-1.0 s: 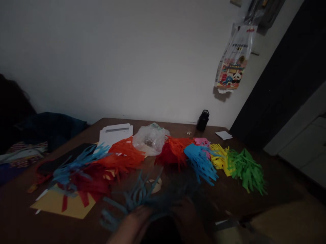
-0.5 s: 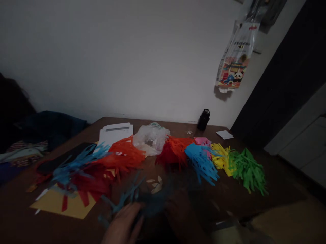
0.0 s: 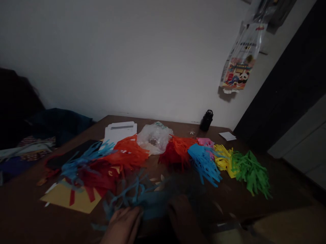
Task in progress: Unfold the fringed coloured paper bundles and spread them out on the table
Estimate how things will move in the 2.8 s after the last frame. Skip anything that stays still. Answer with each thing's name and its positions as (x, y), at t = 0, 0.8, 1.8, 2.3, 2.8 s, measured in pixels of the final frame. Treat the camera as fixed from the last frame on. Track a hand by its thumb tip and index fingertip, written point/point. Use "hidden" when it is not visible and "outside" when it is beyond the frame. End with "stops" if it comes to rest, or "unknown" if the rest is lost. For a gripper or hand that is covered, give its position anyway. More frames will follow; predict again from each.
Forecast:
blue fringed paper sheet: (154, 205) (151, 202) (157, 209) (156, 213) (157, 224)
left hand: (140, 215)/(144, 218) (138, 196)/(142, 193) (143, 213)/(145, 213) (143, 214)/(151, 214) (147, 226)/(149, 227)
right hand: (170, 205)/(168, 210) (158, 208)/(159, 211) (170, 211)/(171, 216) (166, 212)/(165, 211) (168, 221)/(169, 225)

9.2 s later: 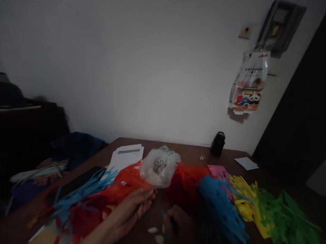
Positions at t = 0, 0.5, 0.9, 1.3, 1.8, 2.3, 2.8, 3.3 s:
blue fringed paper sheet: (164, 215) (156, 226) (156, 230) (155, 235) (156, 231) (156, 230) (155, 231) (154, 228)
right hand: (159, 223)/(160, 220) (154, 234)/(156, 219) unknown

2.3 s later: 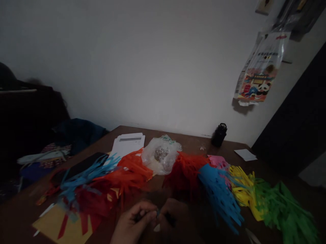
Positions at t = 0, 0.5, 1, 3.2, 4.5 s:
blue fringed paper sheet: (158, 213) (157, 213) (157, 210) hidden (118, 192)
pink fringed paper bundle: (219, 163) (219, 163) (219, 163) (219, 159) (217, 209)
left hand: (157, 211)/(155, 214) (154, 210)/(154, 215) (154, 210)/(155, 214) (202, 190)/(214, 181) (211, 211)/(204, 222)
right hand: (156, 218)/(156, 204) (154, 217)/(157, 218) (157, 217)/(158, 209) (213, 156)/(215, 155) (210, 217)/(208, 206)

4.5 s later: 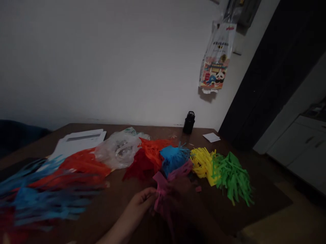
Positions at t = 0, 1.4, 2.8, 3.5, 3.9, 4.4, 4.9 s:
left hand: (162, 191)/(158, 203) (158, 199)/(157, 208) (162, 206)/(161, 213) (161, 207)/(159, 215) (165, 202)/(162, 210) (166, 202)/(162, 212) (166, 203)/(162, 214)
right hand: (167, 197)/(165, 188) (173, 193)/(169, 194) (162, 216)/(164, 207) (168, 206)/(166, 204) (168, 208)/(164, 204) (166, 208)/(164, 205) (168, 206)/(165, 207)

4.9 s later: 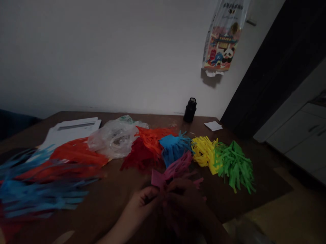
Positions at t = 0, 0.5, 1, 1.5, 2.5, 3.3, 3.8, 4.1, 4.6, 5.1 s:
right hand: (168, 196)/(165, 197) (169, 195)/(165, 198) (169, 195)/(165, 199) (167, 198)/(164, 197) (168, 200)/(164, 198) (169, 197)/(165, 200) (169, 198)/(165, 201) (168, 198)/(165, 201) (169, 197)/(166, 201) (179, 185)/(177, 188)

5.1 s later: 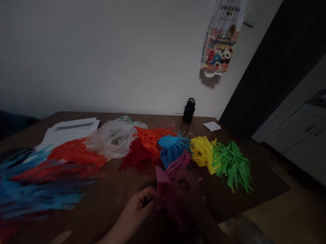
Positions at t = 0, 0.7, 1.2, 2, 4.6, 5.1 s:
pink fringed paper bundle: (166, 182) (167, 181) (165, 181) (167, 177) (168, 132) (176, 149)
pink fringed paper sheet: hidden hidden hidden hidden (254, 168) (186, 190)
left hand: (164, 199)/(156, 207) (158, 199)/(155, 206) (159, 201)/(165, 199) (162, 191)/(162, 199) (160, 113)/(163, 116) (177, 195)/(186, 173)
right hand: (177, 185)/(175, 187) (179, 184)/(177, 189) (174, 187)/(173, 192) (164, 192)/(166, 197) (278, 168)/(266, 164) (193, 190)/(186, 186)

